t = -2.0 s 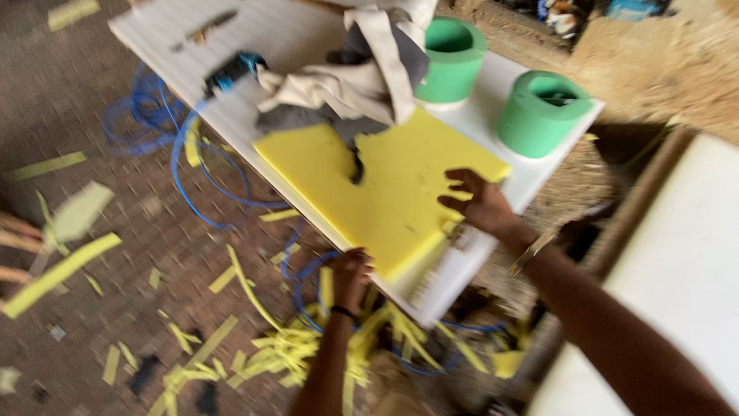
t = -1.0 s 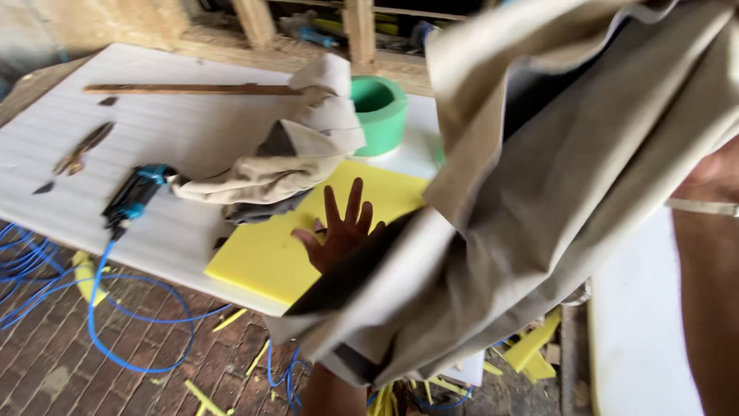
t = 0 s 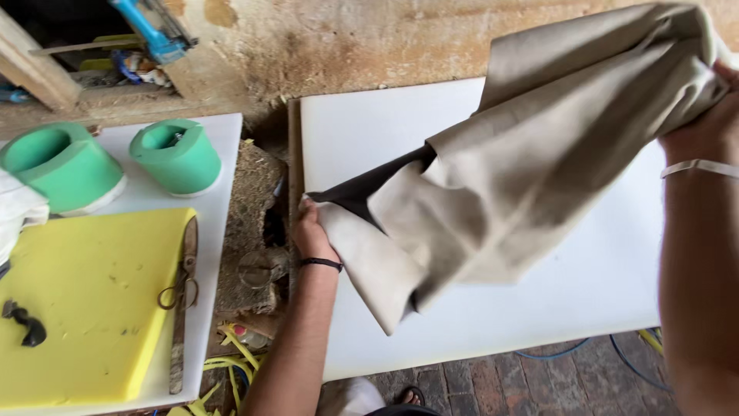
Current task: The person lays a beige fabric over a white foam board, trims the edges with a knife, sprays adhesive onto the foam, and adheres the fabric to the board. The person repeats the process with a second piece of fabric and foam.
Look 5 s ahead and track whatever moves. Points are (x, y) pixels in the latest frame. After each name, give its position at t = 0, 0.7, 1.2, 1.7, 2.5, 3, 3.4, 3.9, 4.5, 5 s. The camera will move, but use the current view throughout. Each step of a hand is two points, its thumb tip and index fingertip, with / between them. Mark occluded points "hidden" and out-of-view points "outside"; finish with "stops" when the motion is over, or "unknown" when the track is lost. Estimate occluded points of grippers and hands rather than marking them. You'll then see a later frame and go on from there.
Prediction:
beige fabric sheet with dark backing: (462, 208) (480, 207) (457, 200) (469, 216) (469, 189) (454, 204) (437, 209) (431, 220) (414, 242) (411, 248)
crumpled beige fabric piece: (600, 110) (584, 212) (602, 208) (621, 204) stops
left hand: (315, 205)/(320, 201) (407, 215)/(405, 214) (398, 233)/(391, 236) (430, 268)/(433, 270) (223, 133)/(232, 126) (364, 137)/(345, 124) (358, 281)/(330, 282) (306, 268)/(305, 273) (295, 302)/(294, 314) (290, 309)/(290, 318)
right hand: (701, 5)/outside (659, 162)/(658, 170) unknown

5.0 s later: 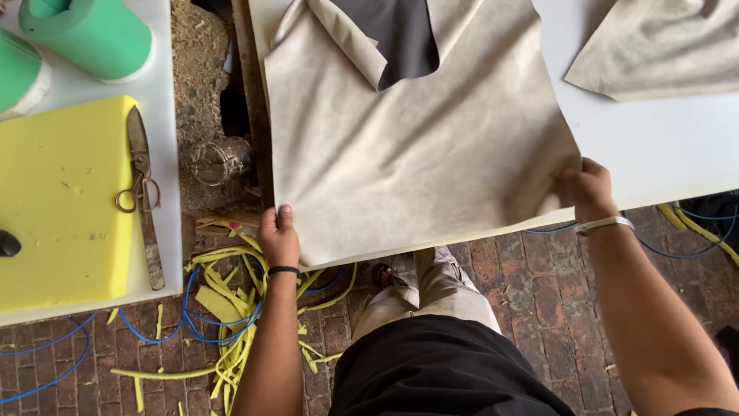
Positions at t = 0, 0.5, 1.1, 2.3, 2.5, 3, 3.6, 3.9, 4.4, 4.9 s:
beige fabric sheet with dark backing: (416, 127) (422, 119) (416, 122) (427, 111) (428, 112) (430, 112) (410, 115) (404, 99) (412, 96) (405, 70)
left hand: (287, 209)/(289, 218) (296, 215)/(290, 222) (297, 223)/(288, 232) (269, 64)/(261, 66) (271, 62)/(256, 60) (293, 173)/(286, 183) (287, 223)/(280, 225) (291, 224)/(279, 211) (357, 99)/(336, 74) (341, 23)/(355, 4)
right hand: (563, 176)/(564, 170) (579, 179)/(578, 175) (568, 189)/(570, 192) outside/(523, 2) (518, 0)/(525, 1) (556, 121)/(567, 140) (567, 157)/(573, 169) (526, 163)/(536, 148) (431, 82)/(443, 52) outside

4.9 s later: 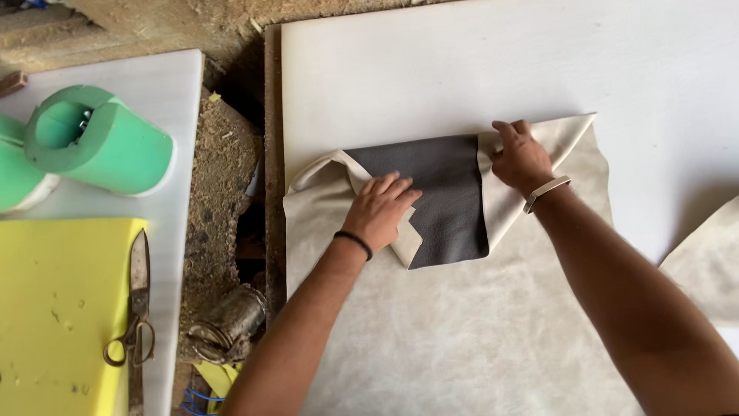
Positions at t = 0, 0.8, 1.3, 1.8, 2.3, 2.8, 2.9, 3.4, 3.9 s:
beige fabric sheet with dark backing: (456, 277) (438, 181) (444, 155) (435, 150) (441, 135) stops
left hand: (389, 208)/(409, 192) (307, 73)/(294, 48) (293, 50)/(283, 47) (288, 55)/(279, 51) (424, 166)/(415, 127) (358, 58)/(340, 31) (357, 57)/(339, 31) (347, 53)/(338, 30) (349, 54)/(339, 29)
right hand: (491, 153)/(495, 125) (617, 39)/(623, 31) (565, 31)/(565, 26) (550, 28)/(561, 27) (464, 97)/(485, 52) (404, 44)/(421, 13) (404, 47)/(417, 16) (363, 39)/(364, 18) (368, 68)/(363, 46)

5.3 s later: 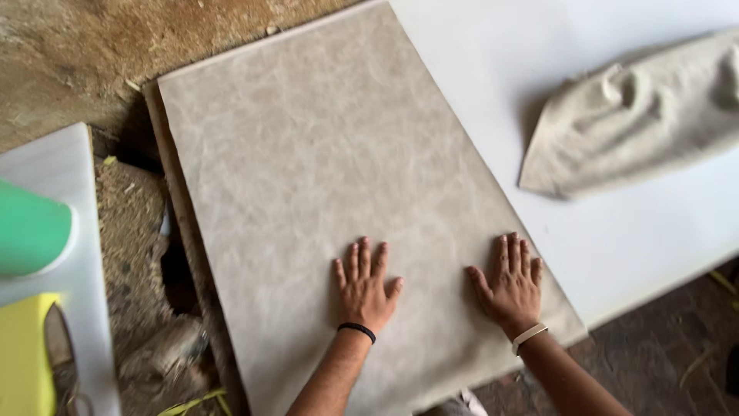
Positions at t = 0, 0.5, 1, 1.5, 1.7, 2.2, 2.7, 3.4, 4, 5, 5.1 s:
long metal ruler-like blade: hidden outside outside outside outside outside outside (420, 341) (586, 200) (423, 4) (419, 6)
left hand: (400, 278)/(380, 241) (367, 405)/(337, 372) outside outside outside outside outside (411, 361)/(394, 351) (559, 301)/(541, 261) (419, 41)/(399, 23) (420, 41)/(399, 23)
right hand: (472, 270)/(507, 237) (500, 314)/(522, 276) outside/(401, 392) (420, 394)/(418, 383) (375, 400)/(353, 365) outside/(292, 410) outside (475, 393)/(469, 406) (612, 259)/(595, 258) (448, 47)/(442, 28) (445, 50)/(440, 31)

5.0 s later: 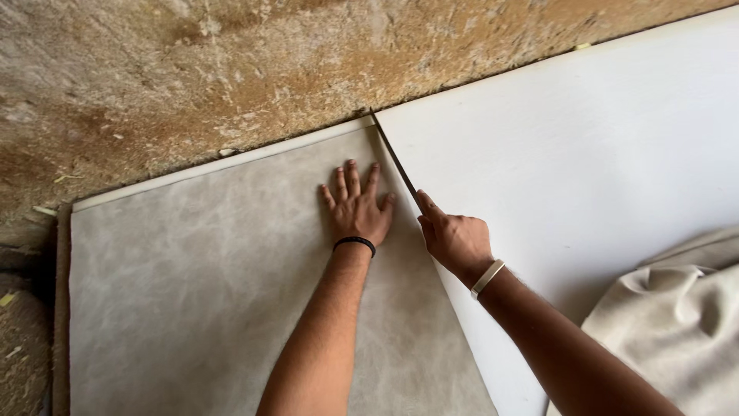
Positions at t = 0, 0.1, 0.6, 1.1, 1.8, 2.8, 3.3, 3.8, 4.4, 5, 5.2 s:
long metal ruler-like blade: (396, 159) (392, 158) (394, 161) (383, 163) (392, 183) (441, 271) outside outside outside outside outside
left hand: (390, 193)/(370, 161) (391, 193)/(370, 161) (391, 191)/(371, 159) (379, 159)/(368, 135) (375, 159)/(363, 134) (413, 250)/(394, 216) outside/(446, 400) outside outside outside outside
right hand: (421, 218)/(419, 190) (418, 218)/(416, 191) (416, 219)/(412, 193) (417, 230)/(413, 205) (417, 245)/(411, 218) (466, 339)/(461, 307) outside outside outside outside outside

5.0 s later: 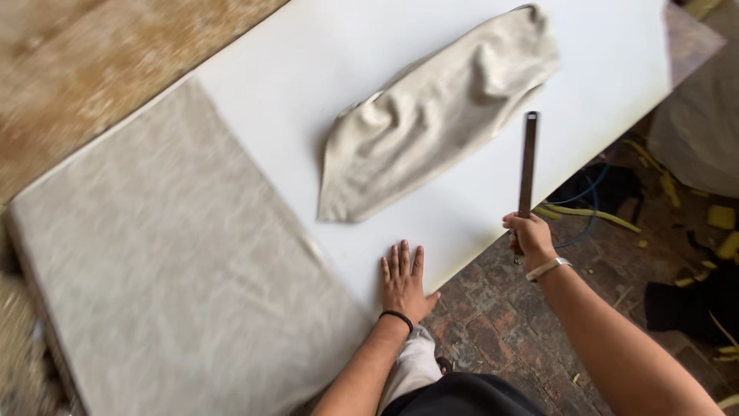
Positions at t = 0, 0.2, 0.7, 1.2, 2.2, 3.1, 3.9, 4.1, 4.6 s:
beige fabric sheet with dark backing: (185, 266) (185, 266) (185, 266) (185, 266) (163, 292) (184, 257) (179, 262) (184, 256) (150, 296)
long metal ruler-like blade: (528, 165) (547, 122) (660, 43) (549, 88) (332, 177) (228, 176) (210, 77) (211, 63) (241, 286)
large white foam sheet: (462, 150) (462, 150) (521, 76) (541, 46) (219, 149) stops
small white foam panel: hidden hidden hidden (294, 227) (280, 259) (285, 248) (280, 254) (285, 296) (204, 411)
left hand: (435, 293)/(416, 247) (461, 264)/(453, 217) (445, 232)/(443, 196) (473, 231)/(466, 194) (301, 262)/(279, 261) (278, 360)/(263, 372) outside outside outside/(114, 410)
right hand: (507, 223)/(507, 223) (534, 175)/(539, 172) (615, 83)/(617, 85) (680, 49)/(684, 41) (366, 208)/(368, 206) (270, 202)/(270, 197) (237, 162)/(242, 157) (234, 154)/(239, 151) (210, 281)/(222, 281)

